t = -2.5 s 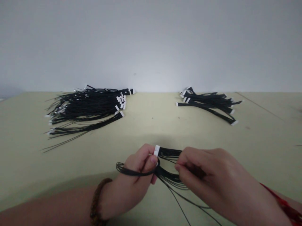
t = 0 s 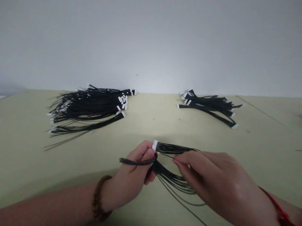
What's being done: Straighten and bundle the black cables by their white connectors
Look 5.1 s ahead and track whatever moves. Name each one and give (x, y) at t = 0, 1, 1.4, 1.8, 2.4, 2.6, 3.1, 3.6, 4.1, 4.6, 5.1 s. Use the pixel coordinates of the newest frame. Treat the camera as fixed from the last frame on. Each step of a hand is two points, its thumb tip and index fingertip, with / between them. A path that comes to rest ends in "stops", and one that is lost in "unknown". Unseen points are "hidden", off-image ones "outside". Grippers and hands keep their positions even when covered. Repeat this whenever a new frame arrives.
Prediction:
black cable harness with white connectors: (173, 166) (171, 169) (168, 164) (163, 136) (176, 168) (170, 170) (171, 174) (170, 183) (178, 139) hidden outside
left hand: (155, 150)/(156, 162) (155, 153)/(157, 166) (155, 146)/(155, 157) (142, 127)/(141, 135) (155, 148)/(154, 159) (157, 154)/(156, 166) (159, 157)/(159, 168) (161, 162)/(163, 170) (167, 175)/(175, 161) unknown
right hand: (181, 167)/(182, 172) (180, 172)/(177, 174) (179, 169)/(177, 167) (174, 182)/(162, 177) (192, 154)/(200, 169) (180, 172)/(186, 185) (181, 168)/(185, 178) (178, 171)/(184, 180) (196, 118)/(182, 123) unknown

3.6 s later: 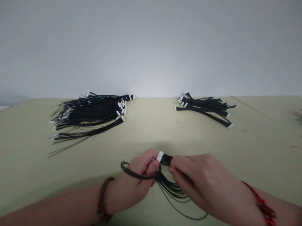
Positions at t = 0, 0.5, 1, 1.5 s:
black cable harness with white connectors: (169, 181) (175, 140) hidden (289, 196)
left hand: (160, 162)/(162, 170) (166, 174)/(173, 160) unknown
right hand: (175, 169)/(182, 178) (189, 120)/(178, 125) unknown

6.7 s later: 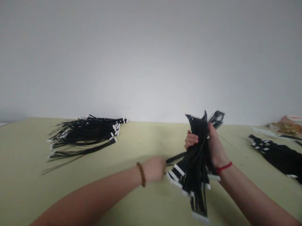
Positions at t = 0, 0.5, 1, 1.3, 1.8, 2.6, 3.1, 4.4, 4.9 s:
bundle of black cables with white connectors: (197, 160) (183, 178) (174, 130) stops
black cable harness with white connectors and loose wires: (84, 152) (84, 152) (84, 152) (76, 153) (94, 124) (139, 156) (139, 150) (142, 151) (151, 148)
right hand: (206, 123)/(194, 131) (183, 147)/(175, 153) (175, 121)/(175, 122) (168, 145)/(167, 144) (162, 150)/(162, 146) (157, 158)/(153, 156) (156, 160)/(151, 153) (160, 161)/(155, 158) (149, 135)/(145, 140)

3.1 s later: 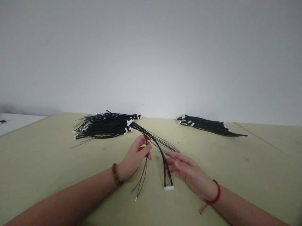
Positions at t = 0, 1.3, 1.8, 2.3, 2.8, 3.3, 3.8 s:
black cable harness with white connectors and loose wires: (155, 148) (158, 149) (175, 147) (192, 115) (166, 134) (180, 130) (177, 136)
left hand: (152, 145)/(150, 143) (155, 151)/(155, 153) (153, 127)/(154, 128) (157, 98)/(157, 108) (168, 109)/(166, 119) (170, 111)/(165, 119) (178, 118)/(171, 131)
right hand: (175, 162)/(169, 153) (179, 163)/(172, 158) (169, 130)/(162, 136) (186, 100)/(177, 107) (175, 115)/(168, 113) (178, 106)/(180, 117) (180, 110)/(178, 110)

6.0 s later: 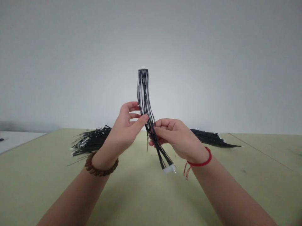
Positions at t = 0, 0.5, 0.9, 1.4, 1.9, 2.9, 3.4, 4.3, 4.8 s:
black cable harness with white connectors and loose wires: (149, 122) (163, 117) (156, 159) (157, 180) (160, 185) (155, 190) (154, 196) (153, 198) (155, 204)
left hand: (147, 114)/(139, 105) (162, 140)/(158, 141) (157, 162)/(158, 160) (146, 194)/(151, 184) (133, 167)/(152, 170) outside (148, 177)/(149, 181) (149, 178)/(145, 177) (150, 189)/(150, 182)
right hand: (150, 127)/(152, 132) (163, 116)/(164, 118) (159, 151)/(157, 153) (173, 170)/(172, 175) (169, 174)/(161, 176) (168, 218)/(162, 204) outside/(160, 212) outside/(153, 216) (155, 204)/(150, 198)

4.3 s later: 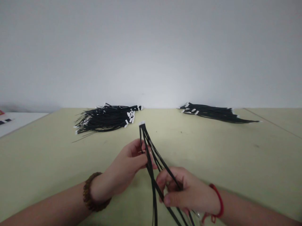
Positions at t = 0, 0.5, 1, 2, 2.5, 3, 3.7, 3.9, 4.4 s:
black cable harness with white connectors and loose wires: (158, 173) (161, 177) (164, 177) (157, 169) (156, 189) (145, 194) (166, 178) stops
left hand: (154, 155)/(149, 154) (155, 164)/(155, 158) unknown
right hand: (163, 205)/(159, 187) (162, 179)/(155, 172) (162, 172)/(159, 171) (202, 184)/(187, 174) (192, 162)/(185, 154) (149, 158)/(148, 154) (155, 144)/(159, 148) (156, 144)/(160, 147) (154, 154)/(158, 155)

